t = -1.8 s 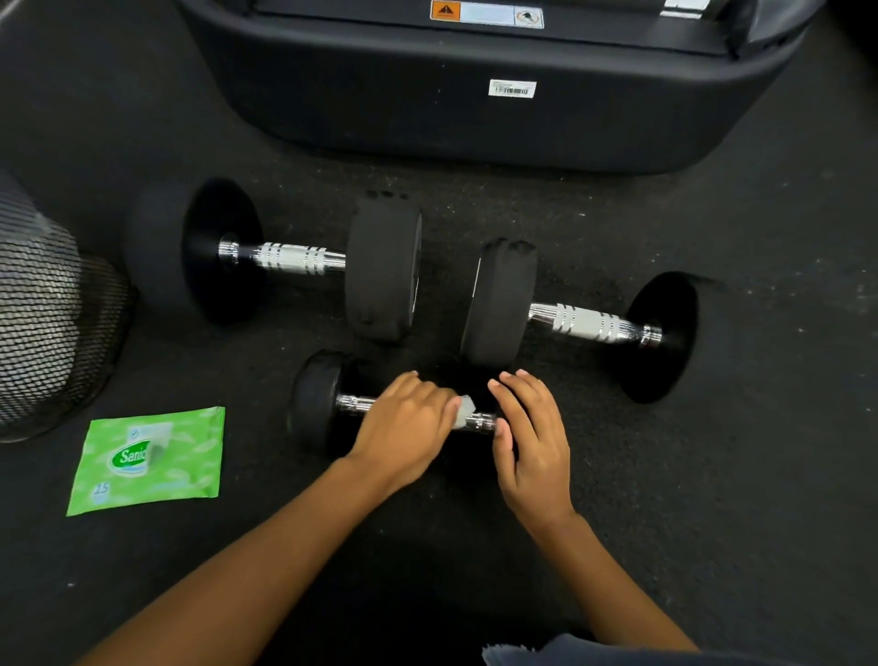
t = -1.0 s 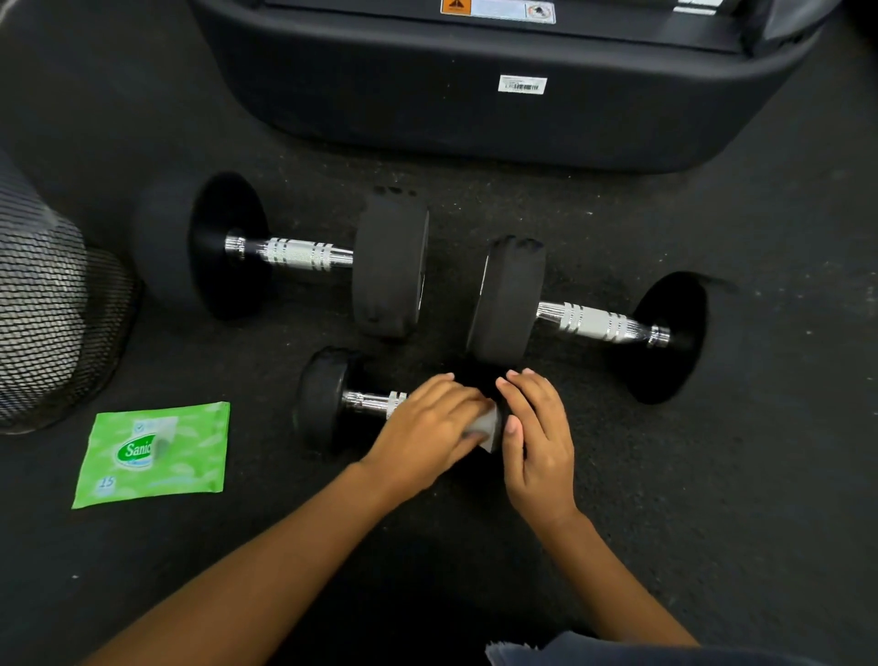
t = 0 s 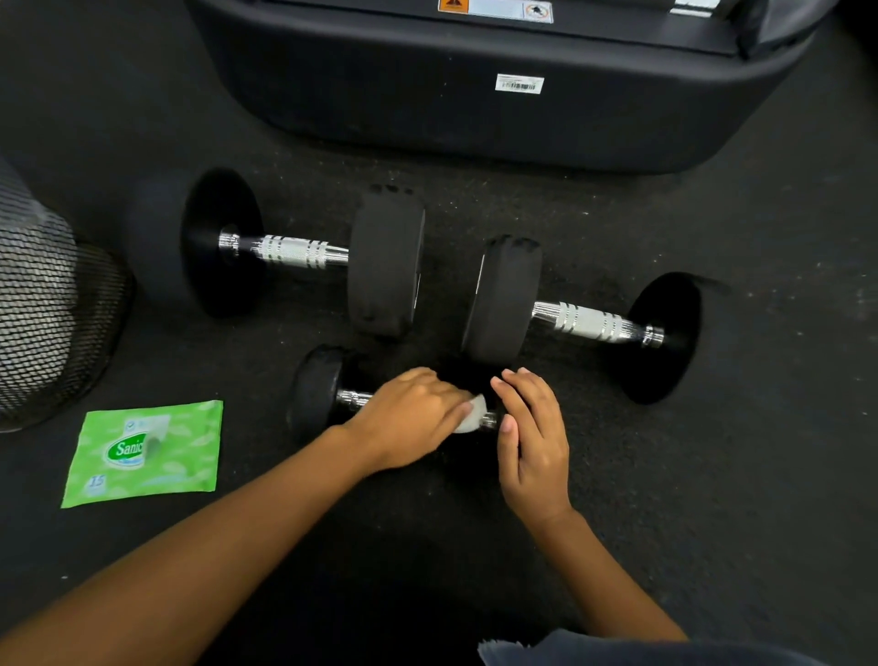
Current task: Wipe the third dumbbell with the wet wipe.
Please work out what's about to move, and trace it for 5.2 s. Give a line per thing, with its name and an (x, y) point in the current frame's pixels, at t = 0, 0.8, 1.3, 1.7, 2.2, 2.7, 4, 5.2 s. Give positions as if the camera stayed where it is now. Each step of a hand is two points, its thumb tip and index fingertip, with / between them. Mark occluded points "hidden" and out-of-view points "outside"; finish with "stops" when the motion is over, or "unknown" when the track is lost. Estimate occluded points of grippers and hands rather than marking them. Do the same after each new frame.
left hand: (471, 400)/(466, 398) (472, 427)/(474, 401) (469, 425)/(473, 419) (467, 411)/(467, 393) (481, 399)/(472, 405) (477, 422)/(480, 403) (481, 416)/(473, 396) (467, 416)/(455, 400)

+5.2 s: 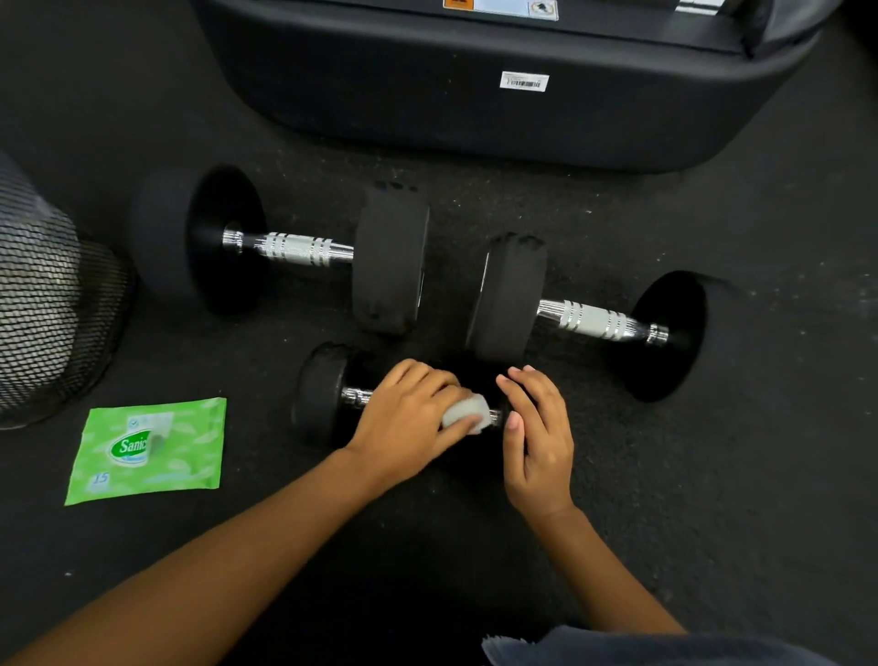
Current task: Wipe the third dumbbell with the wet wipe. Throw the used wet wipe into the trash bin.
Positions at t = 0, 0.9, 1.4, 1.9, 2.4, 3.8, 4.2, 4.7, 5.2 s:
white wet wipe: (468, 413) (490, 413) (480, 420) (467, 415) (483, 409) (456, 412) (479, 419) (429, 408) (281, 328)
left hand: (472, 413)/(459, 398) (497, 399)/(487, 404) (470, 430)/(478, 400) (467, 421)/(465, 397) (482, 407)/(475, 400) (457, 420)/(456, 396) (469, 431)/(485, 400) (418, 415)/(439, 409) (266, 320)/(301, 290)
right hand: (518, 403)/(504, 374) (520, 405)/(505, 376) (518, 403)/(503, 374) (517, 404)/(503, 374) (518, 403)/(503, 374) (518, 403)/(504, 373) (518, 402)/(503, 373) (508, 401)/(495, 373) (296, 302)/(272, 299)

